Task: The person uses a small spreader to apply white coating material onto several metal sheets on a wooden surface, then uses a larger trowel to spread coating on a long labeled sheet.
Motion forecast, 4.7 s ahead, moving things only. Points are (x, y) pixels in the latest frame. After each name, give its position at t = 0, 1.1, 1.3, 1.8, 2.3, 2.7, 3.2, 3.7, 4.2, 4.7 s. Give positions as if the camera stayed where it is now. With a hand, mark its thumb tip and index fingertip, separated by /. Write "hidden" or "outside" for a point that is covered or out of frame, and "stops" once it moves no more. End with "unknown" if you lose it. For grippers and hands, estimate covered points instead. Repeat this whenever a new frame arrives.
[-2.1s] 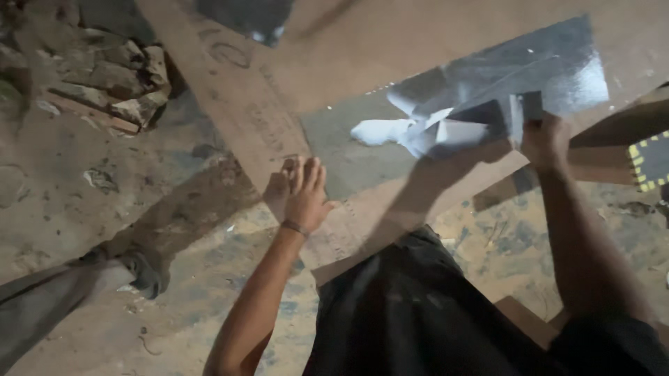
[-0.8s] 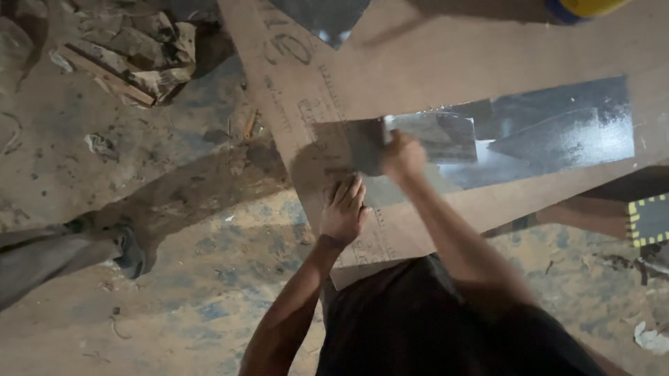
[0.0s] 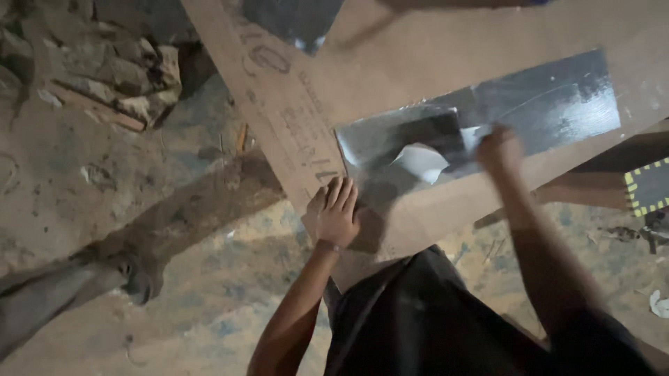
flat metal spreader: (477, 138) (394, 123) (354, 157) (553, 117) (591, 85) (456, 149) (448, 190) (431, 182) (455, 151) (442, 153)
left hand: (360, 210)/(354, 189) (360, 213)/(353, 188) (365, 213)/(358, 195) (364, 215)/(355, 195) (372, 211)/(360, 191) (371, 210)/(359, 188) (367, 208)/(356, 189) (367, 203)/(356, 184) (360, 200)/(358, 184) (349, 190)/(351, 179)
right hand: (467, 154)/(471, 143) (392, 134)/(392, 120) (362, 173)/(357, 158) (550, 128)/(549, 137) (591, 103)/(588, 102) (471, 169)/(467, 163) (462, 188)/(447, 188) (449, 186)/(442, 188) (465, 159)/(464, 152) (432, 161)/(433, 151)

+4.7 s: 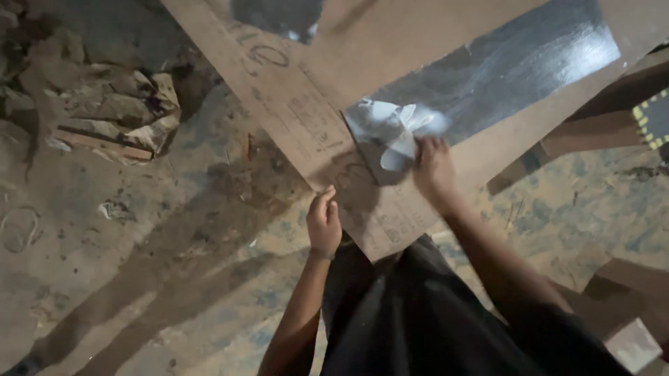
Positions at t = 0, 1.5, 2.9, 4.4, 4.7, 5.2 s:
dark gray rectangular sheet: (483, 88) (456, 103) (454, 123) (457, 122) (454, 125) (440, 122)
flat metal spreader: (418, 144) (336, 132) (393, 184) (387, 239) (399, 201) (447, 202)
left hand: (333, 202)/(334, 190) (359, 205)/(358, 193) (346, 183)/(372, 183) (351, 167)/(373, 171) (354, 172)/(378, 177) (334, 180)/(349, 178)
right hand: (409, 155)/(408, 143) (351, 135)/(345, 131) (422, 194)/(397, 183) (394, 239)/(394, 243) (418, 223)/(403, 197) (457, 219)/(450, 209)

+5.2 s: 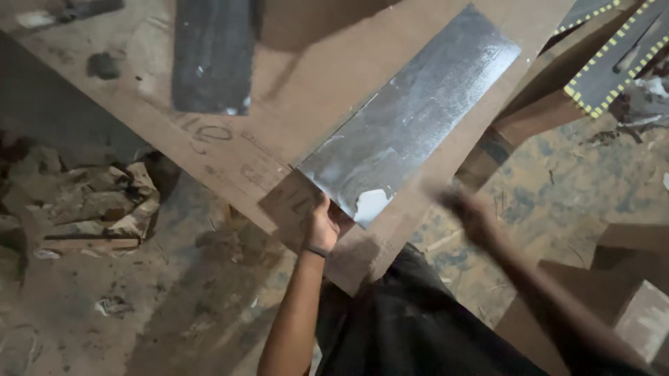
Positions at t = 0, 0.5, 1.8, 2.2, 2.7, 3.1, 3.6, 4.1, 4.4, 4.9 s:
dark gray rectangular sheet: (410, 117) (425, 120) (409, 134) (411, 130) (403, 134) (406, 133) (411, 130) (418, 128) (416, 137) (419, 125)
flat metal spreader: (439, 192) (496, 35) (509, 15) (470, 48) (485, 3) outside outside (392, 159) (462, 132) (511, 14)
left hand: (325, 196)/(340, 190) (329, 214)/(338, 208) (314, 225)/(323, 223) (317, 224)/(323, 225) (318, 226)/(327, 227) (319, 225)/(325, 224) (322, 228)/(328, 231) (321, 225)/(328, 222) (321, 232)/(325, 228) (312, 224)/(319, 226)
right hand: (452, 206)/(444, 198) (509, 51)/(505, 37) (538, 16)/(531, 20) (493, 34)/(480, 28) (493, 21)/(489, 21) (501, 11)/(498, 14) outside/(492, 1) (414, 156)/(404, 150) (475, 138)/(461, 122) (538, 15)/(516, 14)

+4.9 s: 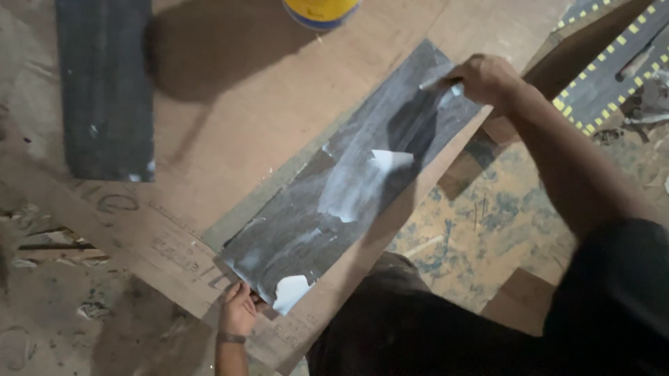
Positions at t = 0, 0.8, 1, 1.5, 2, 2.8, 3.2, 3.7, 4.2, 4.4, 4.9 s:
dark gray rectangular sheet: (358, 175) (350, 177) (354, 172) (376, 158) (369, 168) (350, 179) (371, 177) (377, 158) (375, 158) (375, 161) (380, 168)
flat metal spreader: (439, 82) (456, 91) (410, 118) (318, 217) (283, 301) (380, 176) (386, 132) (368, 116) (392, 113) (353, 145) (363, 135)
left hand: (244, 280)/(252, 280) (243, 278)/(249, 270) (249, 273)/(256, 261) (271, 249)/(274, 235) (267, 244)/(274, 234) (266, 258)/(277, 248) (274, 248)/(277, 248) (278, 241)/(280, 241) (273, 240)/(277, 239) (276, 243)/(278, 243) (278, 244)/(280, 236)
right hand: (462, 87)/(444, 82) (460, 101)/(459, 99) (421, 135)/(420, 131) (327, 234)/(324, 226) (301, 305)/(295, 301) (381, 183)/(390, 186) (384, 142)/(391, 139) (369, 126)/(368, 115) (392, 134)/(393, 132) (373, 149)/(368, 144) (372, 138)/(369, 135)

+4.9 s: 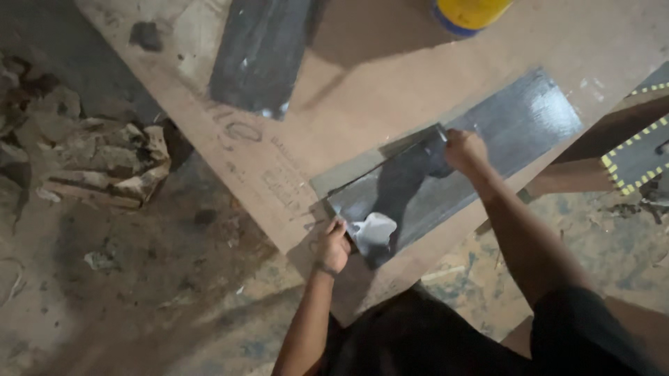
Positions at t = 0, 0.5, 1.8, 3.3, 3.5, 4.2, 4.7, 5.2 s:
dark gray rectangular sheet: (456, 167) (472, 166) (458, 175) (453, 166) (444, 163) (455, 158) (440, 153) (434, 147)
flat metal spreader: (442, 135) (346, 198) (397, 187) (406, 304) (442, 211) (395, 224) (446, 225) (452, 205)
left hand: (342, 222)/(344, 215) (338, 207)/(360, 201) (348, 203)/(365, 209) (351, 192)/(381, 193) (352, 202)/(368, 207) (362, 204)/(378, 208) (359, 202)/(374, 208) (360, 204)/(375, 201)
right hand: (452, 139)/(448, 136) (357, 203)/(359, 199) (409, 197)/(407, 196) (422, 306)/(413, 289) (453, 226)/(447, 215) (410, 217)/(398, 218) (451, 240)/(438, 220) (465, 215)/(459, 217)

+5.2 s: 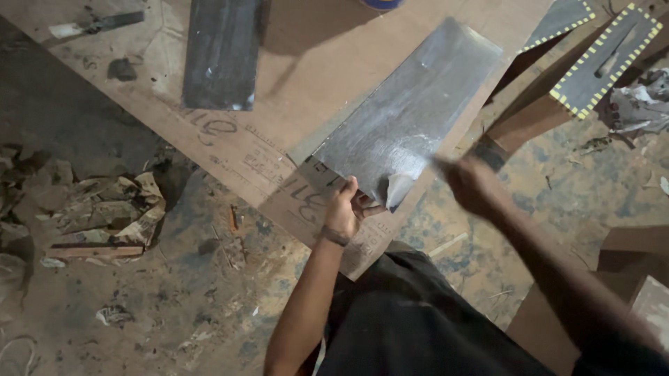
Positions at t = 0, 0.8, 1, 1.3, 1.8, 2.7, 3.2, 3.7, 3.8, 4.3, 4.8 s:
dark gray rectangular sheet: (410, 113) (407, 111) (398, 112) (358, 106) (296, 16) outside outside outside outside outside outside
flat metal spreader: (439, 165) (410, 260) (536, 228) (582, 218) (581, 191) (568, 155) (565, 83) (527, 10) (518, 6) outside outside
left hand: (353, 180)/(367, 177) (358, 166)/(363, 174) (343, 166)/(347, 170) (296, 191)/(301, 172) (251, 154)/(248, 121) outside outside outside outside (181, 33)/(179, 33) (202, 38)/(200, 38)
right hand: (452, 171)/(448, 175) (435, 260)/(424, 255) (553, 235)/(531, 210) (605, 233)/(587, 214) (595, 206)/(585, 203) (587, 159)/(577, 156) (586, 84)/(578, 83) outside outside outside outside

